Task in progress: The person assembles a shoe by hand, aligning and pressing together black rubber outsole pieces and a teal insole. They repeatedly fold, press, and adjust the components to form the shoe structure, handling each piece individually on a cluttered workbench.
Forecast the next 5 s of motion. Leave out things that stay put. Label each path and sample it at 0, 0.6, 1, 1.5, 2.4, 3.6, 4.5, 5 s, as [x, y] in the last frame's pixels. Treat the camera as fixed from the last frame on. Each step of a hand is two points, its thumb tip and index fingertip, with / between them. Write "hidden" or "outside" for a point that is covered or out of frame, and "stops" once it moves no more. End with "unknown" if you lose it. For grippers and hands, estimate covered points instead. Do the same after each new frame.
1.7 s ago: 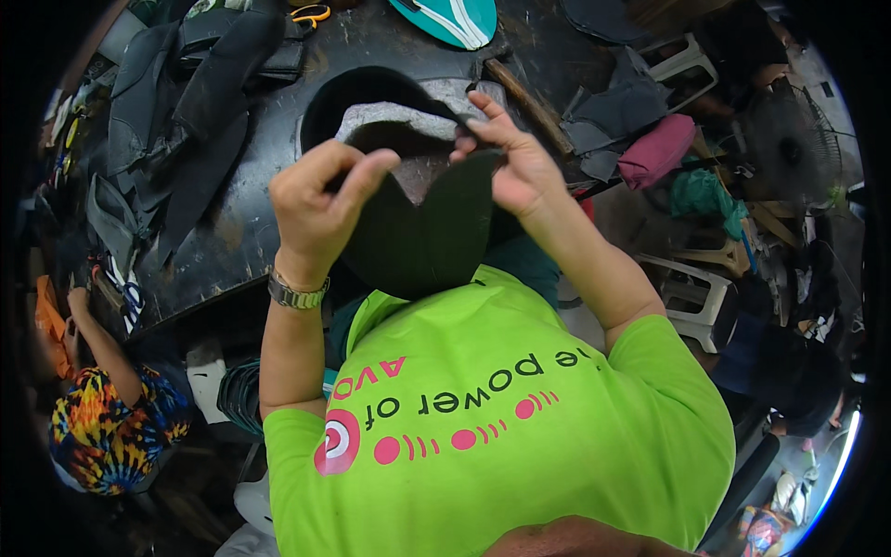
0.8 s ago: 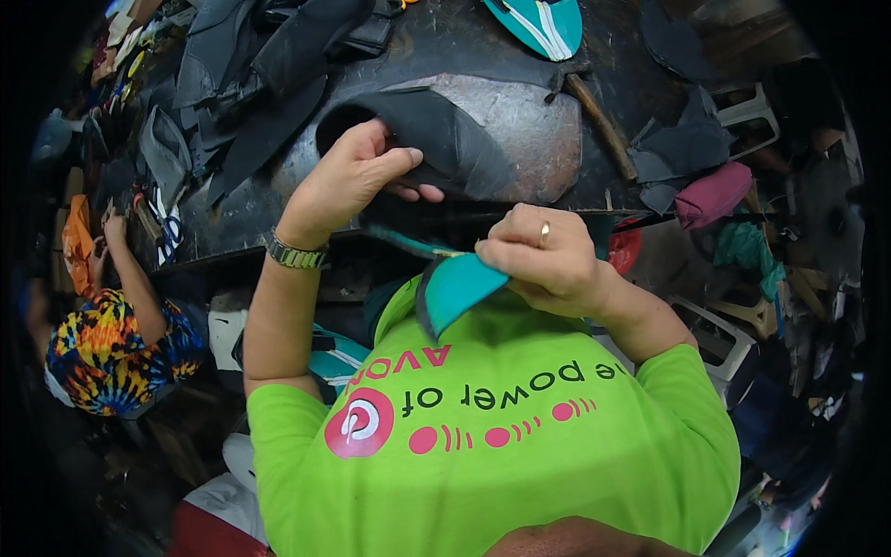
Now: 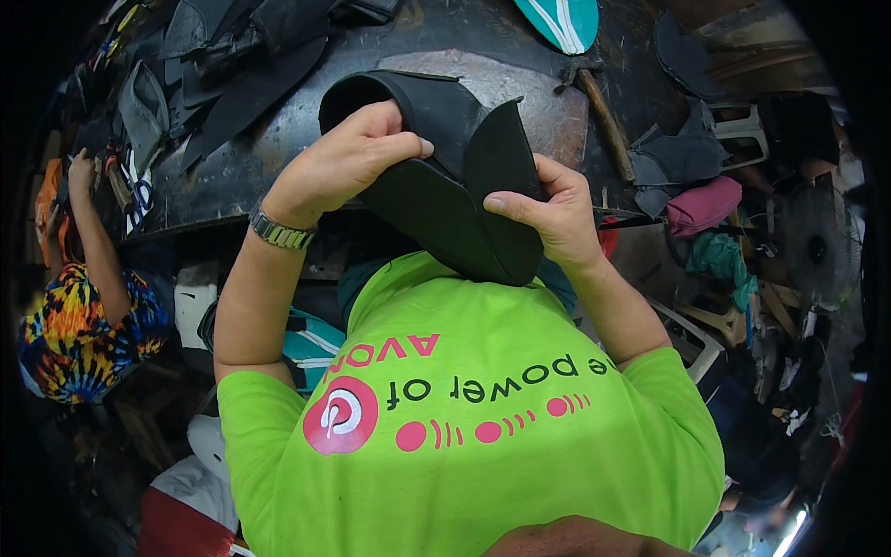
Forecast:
black and teal shoe toe panel: [468, 206] [466, 212] [471, 221] [477, 238] [477, 229] [480, 219] [480, 226] [476, 229]
black shoe heel collar piece: [406, 104] [411, 110] [402, 116] [412, 123] [407, 122] [426, 115] [439, 112] [443, 112]
left hand: [439, 144]/[420, 153] [435, 157]/[445, 144] [432, 198]/[421, 180] [444, 201]/[443, 185] [464, 185]/[455, 172] [442, 211]/[398, 187] [435, 190]/[418, 178] [423, 182]/[407, 172]
right hand: [489, 201]/[490, 178] [483, 197]/[486, 180] [484, 194]/[513, 177] [505, 213]/[514, 205] [480, 173]/[502, 147] [479, 135]/[461, 127] [468, 193]/[453, 162] [467, 190]/[457, 156]

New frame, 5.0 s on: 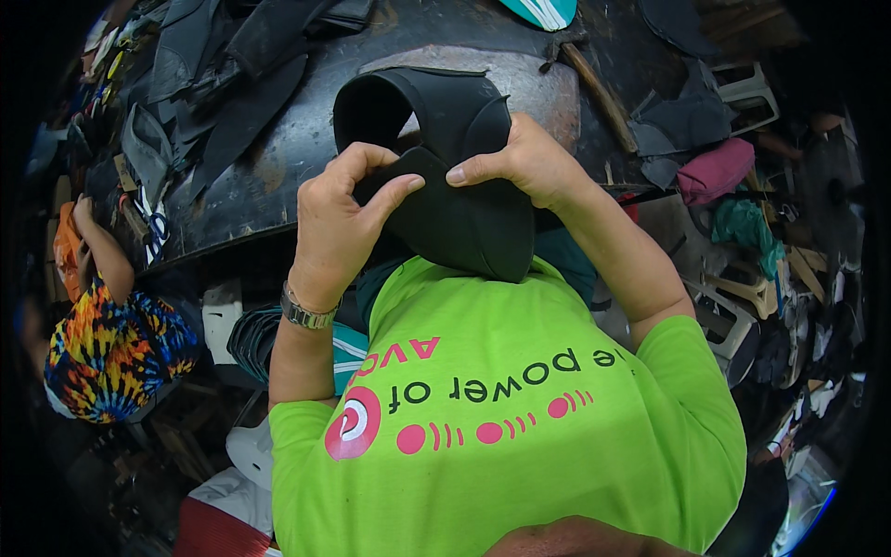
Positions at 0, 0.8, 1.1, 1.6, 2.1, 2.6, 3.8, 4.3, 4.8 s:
black and teal shoe toe panel: [471, 220] [461, 214] [454, 207] [460, 92] [457, 88] [437, 75] [436, 106] [473, 88] [482, 74]
black shoe heel collar piece: [420, 109] [411, 104] [381, 112] [366, 136] [364, 146] [363, 142] [357, 130] [370, 111] [379, 101]
wooden-handled hammer: [599, 93] [599, 93] [599, 93] [583, 74] [554, 52] [500, 104] [503, 85] [489, 135] [553, 117]
left hand: [411, 180]/[394, 173] [407, 165]/[388, 162] [403, 192]/[391, 168] [417, 176]/[419, 137] [413, 180]/[424, 137] [330, 166]/[322, 130] [324, 117]/[331, 89] [336, 97]/[349, 70] [345, 87]/[360, 61]
right hand: [455, 182]/[444, 150] [452, 179]/[433, 145] [464, 197]/[437, 157] [586, 97]/[578, 53] [561, 106]/[560, 46] [519, 135]/[506, 84] [514, 121]/[509, 73] [494, 160]/[487, 118] [562, 154]/[558, 119]

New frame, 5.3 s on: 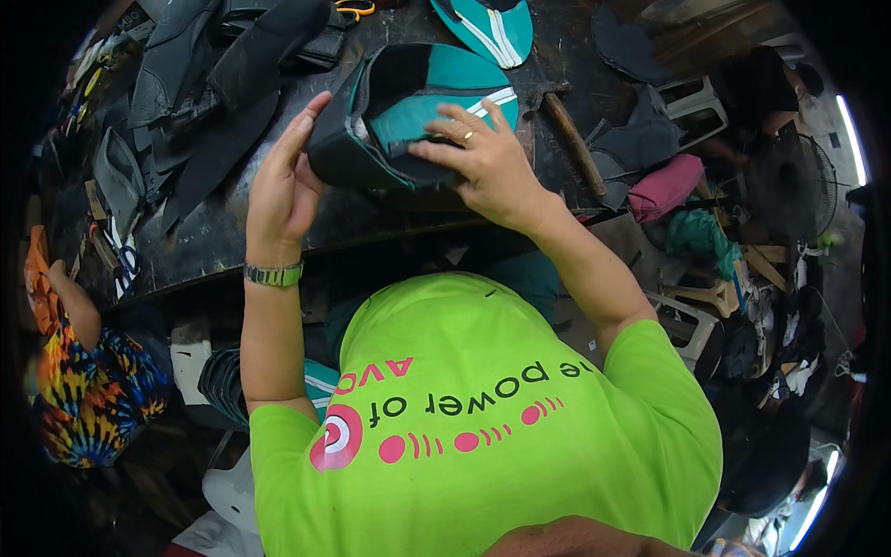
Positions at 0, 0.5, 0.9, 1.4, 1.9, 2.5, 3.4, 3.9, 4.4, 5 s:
black and teal shoe toe panel: [452, 104] [429, 205] [436, 201] [444, 202] [454, 210] [510, 18] [412, 135] [338, 277] [295, 317] [340, 362]
black shoe heel collar piece: [345, 132] [423, 87] [428, 98] [434, 96] [411, 106] outside [253, 43] [223, 286] [234, 325] [271, 376]
nested teal shoe uppers with white stripes: [484, 25] [484, 25] [484, 25] [484, 25] [484, 25] [484, 2] [333, 114] [275, 303] [263, 332] [312, 370]
left hand: [295, 117]/[324, 98] [376, 156]/[378, 132] [387, 167]/[377, 142] [391, 171]/[365, 141] [405, 158]/[402, 141] [372, 179]/[366, 165] [254, 239]/[293, 168] [288, 414]/[253, 339] [261, 366]/[280, 349] [309, 391]/[314, 380]
right hand: [437, 176]/[421, 132] [476, 142]/[457, 125] [478, 155]/[473, 125] [481, 160]/[478, 129] [469, 184]/[448, 146] [427, 11]/outside [428, 102]/[400, 42] [290, 376]/[266, 353] [322, 396]/[304, 386] [371, 395]/[338, 390]

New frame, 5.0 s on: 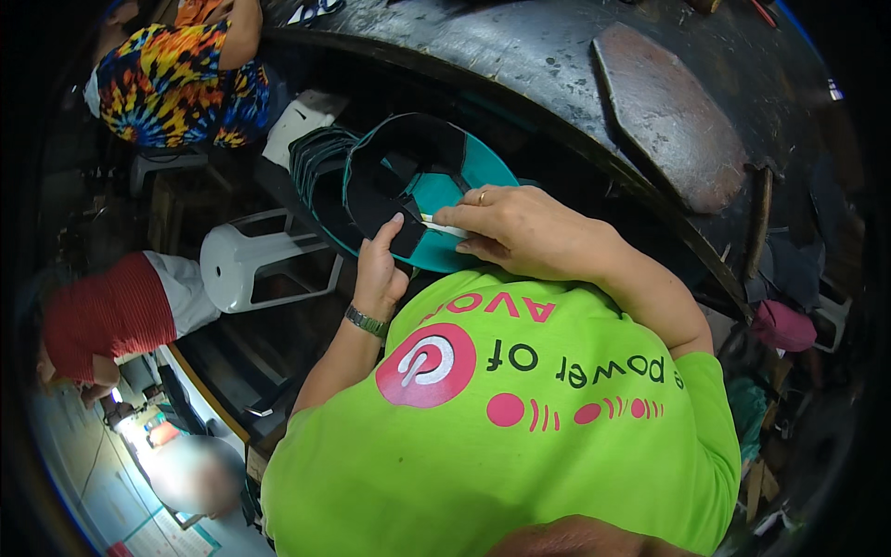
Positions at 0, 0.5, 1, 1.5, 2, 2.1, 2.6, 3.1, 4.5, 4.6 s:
black and teal shoe toe panel: [452, 209] [382, 256] [375, 235] [374, 231] [430, 198] hidden hidden hidden hidden hidden
black shoe heel collar piece: [383, 167] [342, 209] [340, 198] [338, 197] hidden hidden hidden hidden hidden hidden
nested teal shoe uppers with white stripes: [425, 192] [368, 236] [358, 211] [358, 208] hidden hidden hidden hidden hidden hidden
black and teal shoe toe panel: hidden hidden hidden hidden hidden hidden [826, 198] [832, 180] [751, 73] [695, 66]
flat black toe panels: [827, 201] [827, 201] [827, 201] [827, 201] [827, 201] [827, 201] [822, 195] [828, 173] [738, 89] [738, 89]
left hand: [395, 215]/[406, 211] [345, 247]/[354, 244] [344, 223]/[328, 220] [336, 220]/[294, 212] [546, 111]/[568, 112] [624, 163]/[650, 176] [774, 275]/[788, 257] [809, 205]/[802, 185] [705, 57]/[704, 47] [663, 61]/[662, 47]
right hand: [468, 250]/[443, 221] [460, 258]/[438, 233] [472, 248]/[457, 219] [485, 204]/[477, 176] [665, 172]/[673, 158] [773, 215]/[779, 196] [812, 209]/[823, 201] [828, 196]/[831, 197] [774, 159]/[777, 146] [801, 241]/[815, 221]

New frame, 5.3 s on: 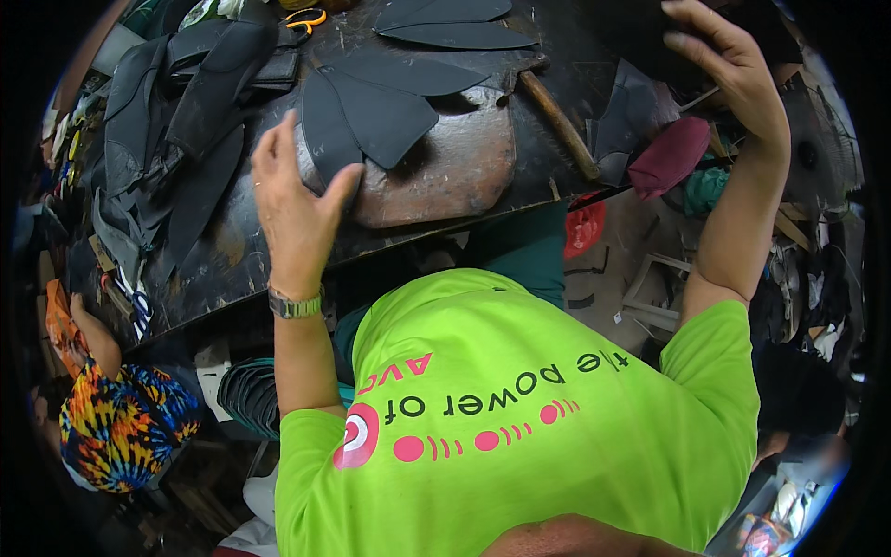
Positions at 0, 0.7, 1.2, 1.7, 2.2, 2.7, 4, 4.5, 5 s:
black and teal shoe toe panel: [373, 111] [377, 105] [522, 119] [573, 177] [453, 229] [453, 235] [465, 229] stops
black shoe heel collar piece: [640, 42] [239, 134] [354, 114] [358, 122] [353, 120] [357, 125] stops
left hand: [356, 168]/[300, 113] [307, 202]/[248, 151] [363, 152]/[324, 101] [391, 205]/[408, 187] [419, 272]/[398, 215] [409, 218]/[389, 204] [412, 214]/[387, 202] stops
right hand: [677, 56]/[664, 22] [414, 107]/[432, 103] [610, 96]/[600, 49] [587, 153]/[538, 124] [448, 193]/[438, 158] [441, 182]/[444, 157] [431, 164]/[446, 153] [421, 160]/[438, 153] [423, 162]/[444, 145]

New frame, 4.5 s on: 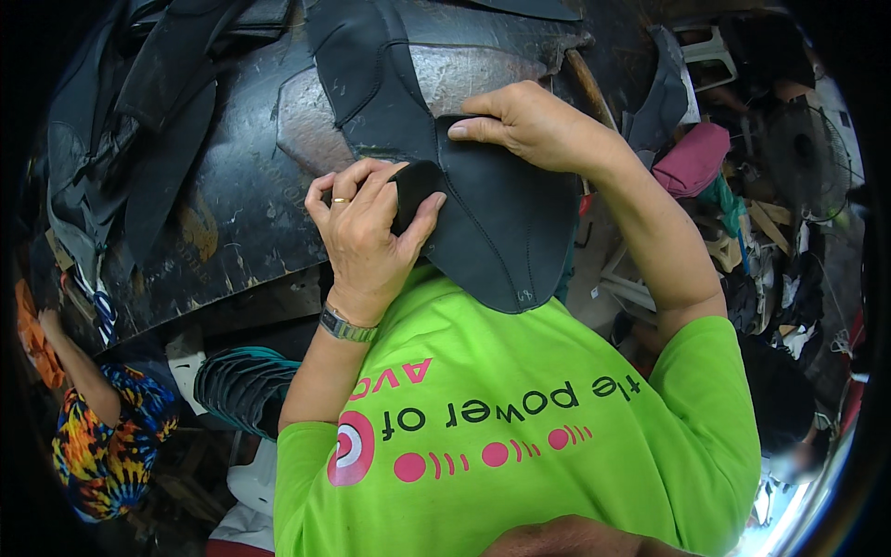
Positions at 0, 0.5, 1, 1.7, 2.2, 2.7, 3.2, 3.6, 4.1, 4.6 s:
black and teal shoe toe panel: [498, 223] [500, 221] [494, 219] [473, 233] [474, 239] [452, 247] [446, 265] [439, 271] [441, 274] [440, 286]
black shoe heel collar piece: [373, 84] [373, 87] [391, 88] [392, 95] [391, 94] [402, 98] [411, 114] [407, 128] [387, 137] [385, 148]
left hand: [435, 201]/[410, 182] [436, 199]/[410, 179] [428, 204]/[418, 188] [403, 210]/[394, 189] [387, 206]/[381, 190] [366, 224]/[366, 205] [363, 232]/[367, 215] [356, 222]/[359, 209] [376, 253]/[345, 243] [360, 256]/[339, 257]
right hand: [452, 137]/[465, 127] [450, 137]/[471, 118] [454, 182]/[453, 120] [429, 205]/[461, 166] [414, 211]/[424, 171] [421, 234]/[405, 188] [428, 244]/[409, 206] [426, 260]/[404, 224] [417, 260]/[424, 224] [419, 267]/[448, 232]

